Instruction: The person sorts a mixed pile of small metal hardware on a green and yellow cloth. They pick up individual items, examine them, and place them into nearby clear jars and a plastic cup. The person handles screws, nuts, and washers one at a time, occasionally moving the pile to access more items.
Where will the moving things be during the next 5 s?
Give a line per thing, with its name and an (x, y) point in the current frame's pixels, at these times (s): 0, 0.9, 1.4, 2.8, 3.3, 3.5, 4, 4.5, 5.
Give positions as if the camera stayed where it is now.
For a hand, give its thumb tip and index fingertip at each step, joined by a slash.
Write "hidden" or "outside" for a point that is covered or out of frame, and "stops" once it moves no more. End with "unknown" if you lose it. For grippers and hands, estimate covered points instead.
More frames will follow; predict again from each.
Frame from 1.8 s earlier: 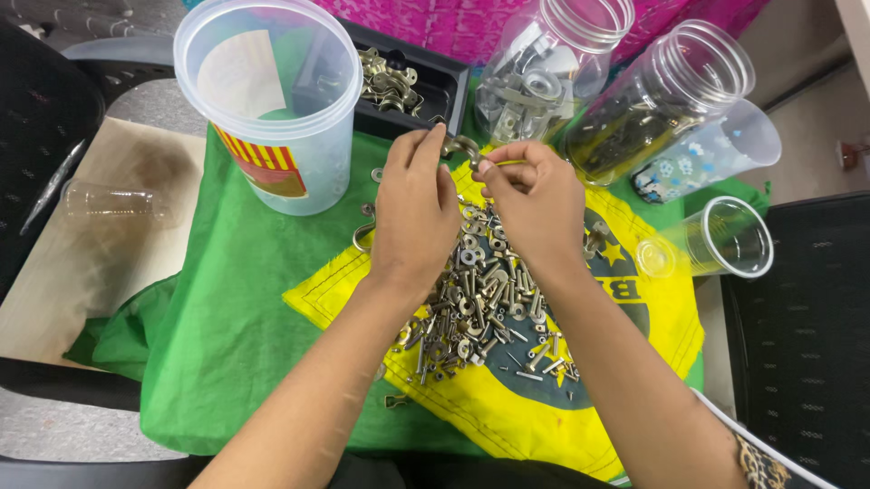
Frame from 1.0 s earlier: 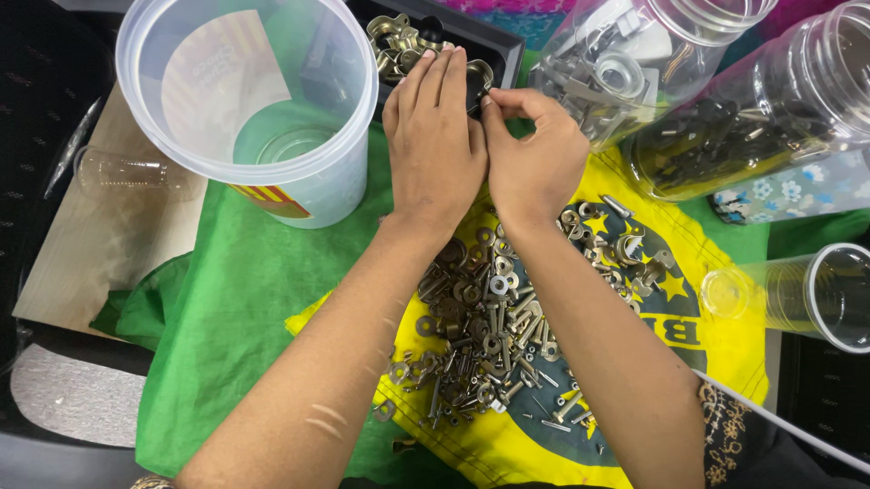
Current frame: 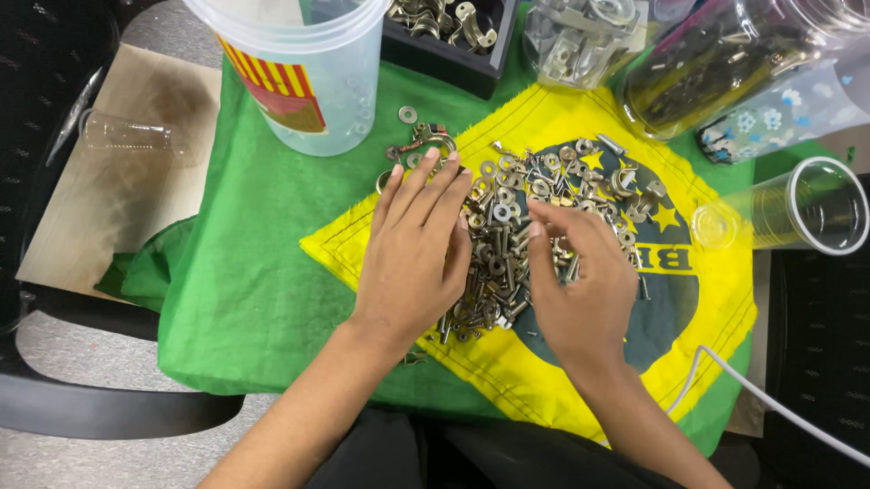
curved metal saddle clamps: (385, 181) hidden hidden (556, 316) (593, 301) (556, 291) (525, 287) (500, 261) (478, 245)
pile of screws, nuts and washers: (523, 231) (533, 242) (523, 237) (542, 219) stops
left hand: (459, 224)/(465, 176) (465, 258)/(409, 177) (408, 253)/(399, 203) (616, 351)/(564, 332) (561, 283)/(568, 303) (539, 258)/(537, 288) (509, 256)/(484, 268) (496, 246)/(485, 266) (438, 186)/(435, 273)
right hand: (538, 231)/(537, 206) (498, 312)/(520, 249) (500, 313)/(522, 261) (615, 301)/(572, 311) (658, 299)/(600, 326) (615, 307)/(558, 325) (564, 289)/(531, 299) (568, 279)/(514, 260) (496, 261)/(464, 289)

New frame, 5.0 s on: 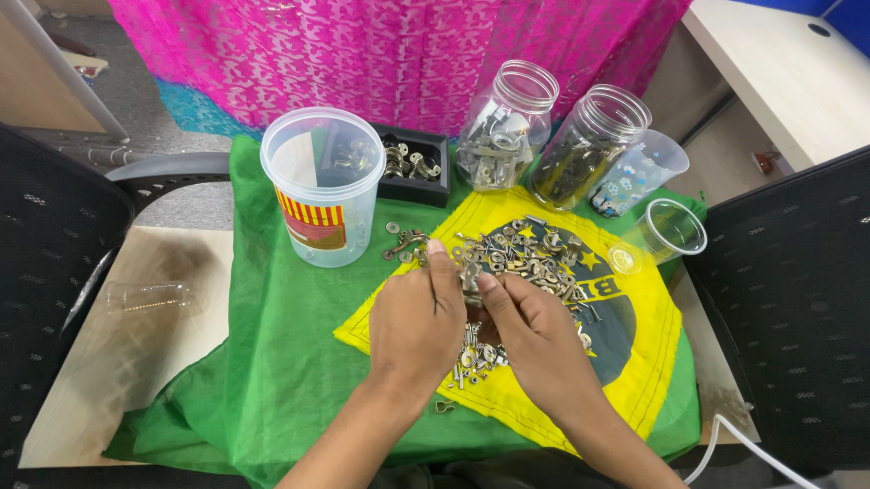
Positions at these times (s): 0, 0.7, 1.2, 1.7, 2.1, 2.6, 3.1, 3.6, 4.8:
curved metal saddle clamps: (470, 281) (510, 280) (484, 275) (488, 276) (507, 286) (512, 286) (486, 296) (488, 289) (493, 273)
left hand: (442, 247)/(448, 306) (508, 271)/(490, 256) (487, 265)/(452, 256) (480, 260)/(451, 273) (496, 275)/(476, 282) (500, 273)/(479, 295) (456, 246)/(460, 287) (466, 257)/(473, 279) (493, 273)/(461, 285)
right hand: (484, 284)/(469, 311) (541, 255)/(494, 280) (504, 268)/(492, 297) (501, 274)/(494, 299) (522, 265)/(514, 290) (499, 288)/(509, 273) (481, 319)/(479, 281) (514, 288)/(487, 295) (506, 272)/(501, 267)

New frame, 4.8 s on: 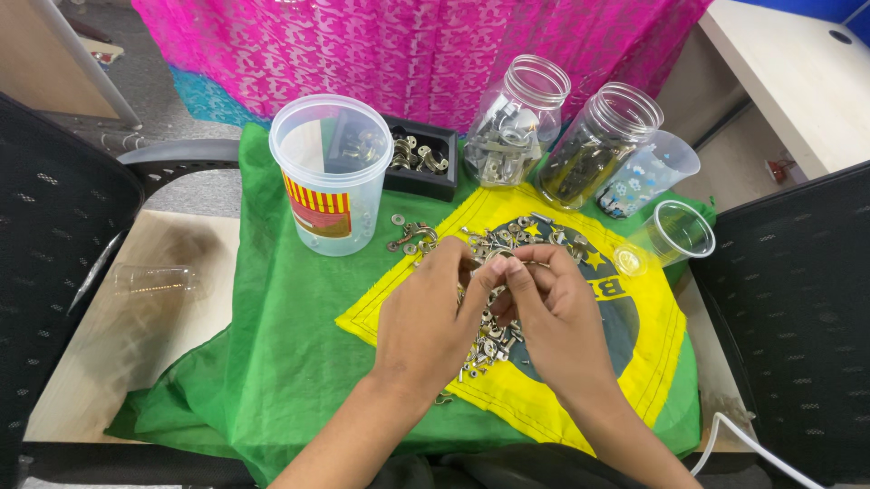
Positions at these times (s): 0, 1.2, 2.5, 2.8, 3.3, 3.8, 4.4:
curved metal saddle clamps: (498, 262) (448, 163) hidden hidden hidden hidden hidden
curved metal saddle clamps: (442, 250) (442, 250) (442, 250) (443, 255) (452, 249) (477, 263) (489, 280)
left hand: (498, 261)/(466, 273) (446, 181)/(429, 147) (435, 316)/(440, 274) (436, 288)/(433, 249) (449, 266)/(446, 249) (477, 274)/(470, 269) (497, 287)/(484, 277)
right hand: (511, 262)/(506, 258) (456, 168)/(457, 163) (483, 298)/(479, 279) (464, 281)/(465, 255) (461, 251)/(464, 243) (488, 278)/(493, 273) (511, 277)/(508, 275)

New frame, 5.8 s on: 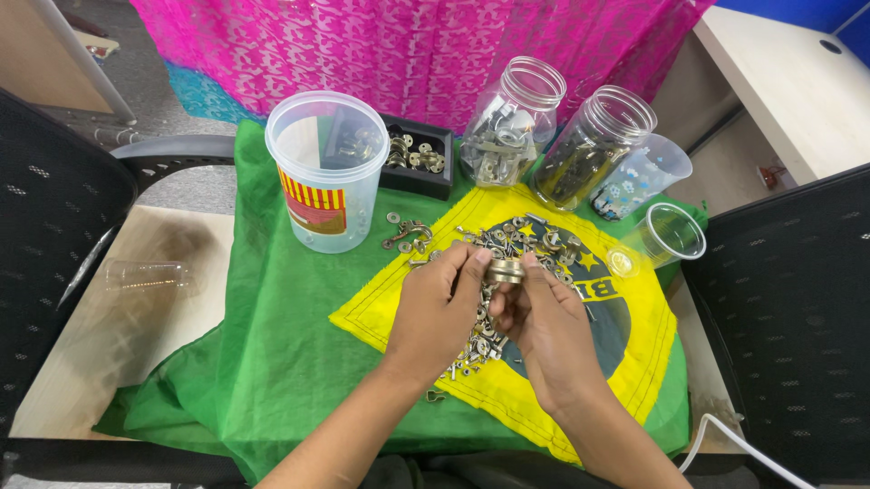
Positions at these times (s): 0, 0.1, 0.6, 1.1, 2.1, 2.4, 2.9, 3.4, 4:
curved metal saddle clamps: (504, 270) (494, 269) (483, 273) (480, 274) (470, 281) (475, 287) (468, 279) (472, 287) (452, 272)
left hand: (485, 255)/(487, 273) (473, 252)/(471, 278) (470, 249)/(462, 293) (466, 249)/(465, 284) (456, 248)/(434, 285) (466, 255)/(441, 286) (443, 244)/(431, 284) (460, 256)/(443, 270) (436, 247)/(428, 277)
right hand: (533, 263)/(506, 289) (524, 268)/(501, 294) (499, 277)/(484, 295) (497, 272)/(466, 285) (487, 277)/(473, 309) (499, 267)/(477, 310) (463, 295)/(467, 274) (496, 279)/(475, 289) (482, 282)/(465, 273)

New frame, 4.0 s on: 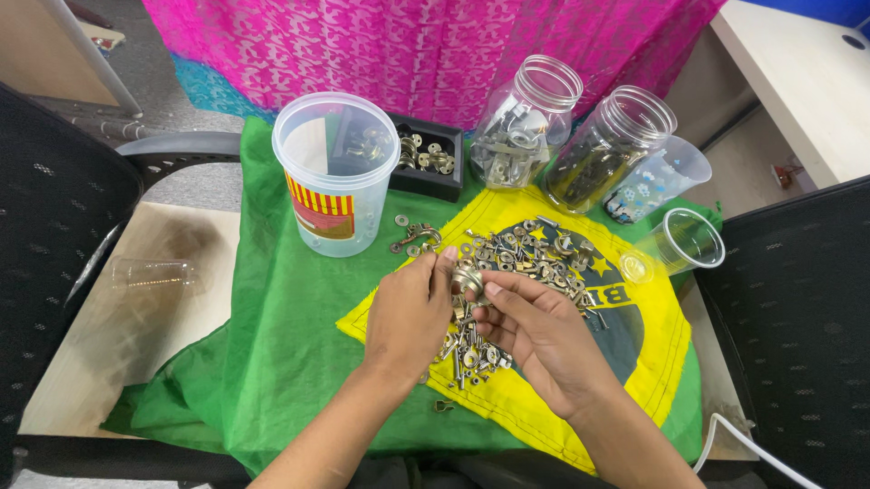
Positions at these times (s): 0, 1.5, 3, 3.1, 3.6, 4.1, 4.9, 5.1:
curved metal saddle clamps: (468, 278) (451, 162) hidden hidden hidden hidden hidden hidden
curved metal saddle clamps: (428, 234) hidden (433, 229) (441, 230) (484, 292) (475, 280) (478, 291) (485, 293)
left hand: (451, 252)/(442, 282) (449, 184)/(430, 141) (438, 258)/(437, 242) (446, 260)/(446, 250) (467, 280)/(468, 275) (455, 259)/(452, 262) (458, 265)/(448, 291) (477, 270)/(461, 305)
right hand: (498, 289)/(479, 279) (451, 165)/(454, 152) (490, 292)/(487, 283) (496, 288)/(494, 279) (514, 275)/(473, 277) (502, 291)/(481, 294) (509, 290)/(490, 303) (497, 286)/(479, 300)

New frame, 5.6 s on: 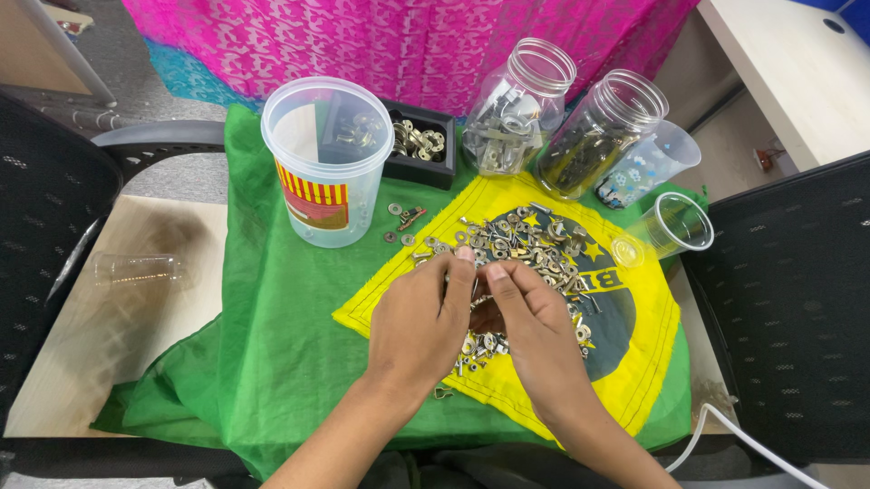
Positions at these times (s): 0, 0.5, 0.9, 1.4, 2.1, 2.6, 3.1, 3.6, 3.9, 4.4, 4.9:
curved metal saddle clamps: (478, 284) (469, 287) (485, 281) (478, 282) (493, 265) (491, 255) (451, 187) (424, 140) (418, 141) stops
left hand: (463, 256)/(458, 289) (450, 253)/(466, 292) (457, 256)/(457, 278) (472, 268)/(454, 293) (477, 269)/(461, 318) (471, 245)/(463, 272) (434, 197)/(428, 176) (432, 171)/(397, 132) (429, 170)/(395, 133) (443, 176)/(395, 138) (443, 219)/(420, 165)
right hand: (495, 270)/(468, 280) (482, 284)/(474, 307) (505, 267)/(499, 306) (489, 271)/(490, 307) (488, 278)/(485, 244) (510, 252)/(501, 257) (473, 191)/(472, 197) (437, 147)/(440, 141) (426, 143)/(427, 135) (443, 152)/(430, 132) (465, 180)/(454, 162)

